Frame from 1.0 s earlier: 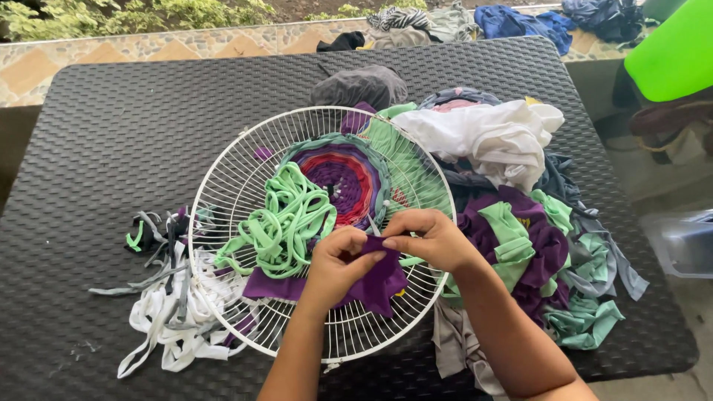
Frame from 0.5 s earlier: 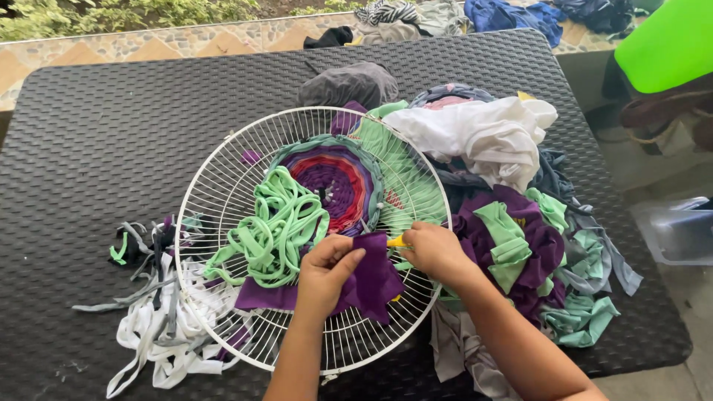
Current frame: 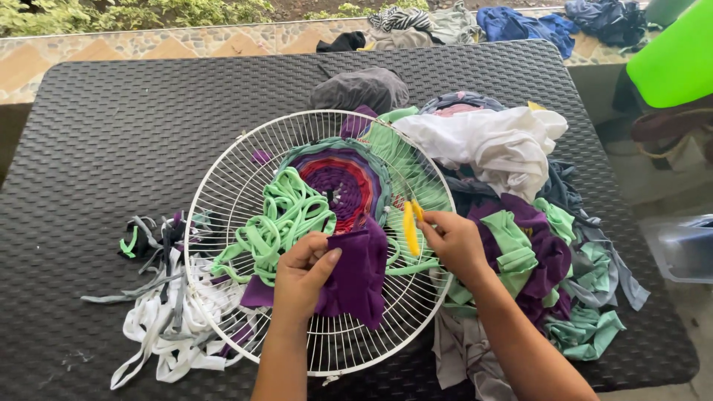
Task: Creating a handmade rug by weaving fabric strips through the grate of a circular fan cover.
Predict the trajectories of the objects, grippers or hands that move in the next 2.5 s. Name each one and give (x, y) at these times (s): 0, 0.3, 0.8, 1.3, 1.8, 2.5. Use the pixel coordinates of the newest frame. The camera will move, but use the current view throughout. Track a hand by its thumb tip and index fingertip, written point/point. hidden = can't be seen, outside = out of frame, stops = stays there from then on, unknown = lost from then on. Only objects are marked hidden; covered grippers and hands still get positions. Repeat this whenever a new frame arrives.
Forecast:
purple fabric piece: (345, 276) (345, 282) (348, 287) stops
yellow-handled scissors: (409, 216) (396, 226) (414, 220) (380, 233) (385, 232) (393, 232)
left hand: (338, 255)/(337, 250) (350, 259)/(347, 251) (364, 265)/(364, 260) (369, 271)/(367, 266) stops
right hand: (418, 227)/(419, 220) (412, 232)/(391, 229) (394, 254)/(391, 240) (383, 270)/(386, 250) (383, 261)/(384, 245) (388, 264)/(387, 247)

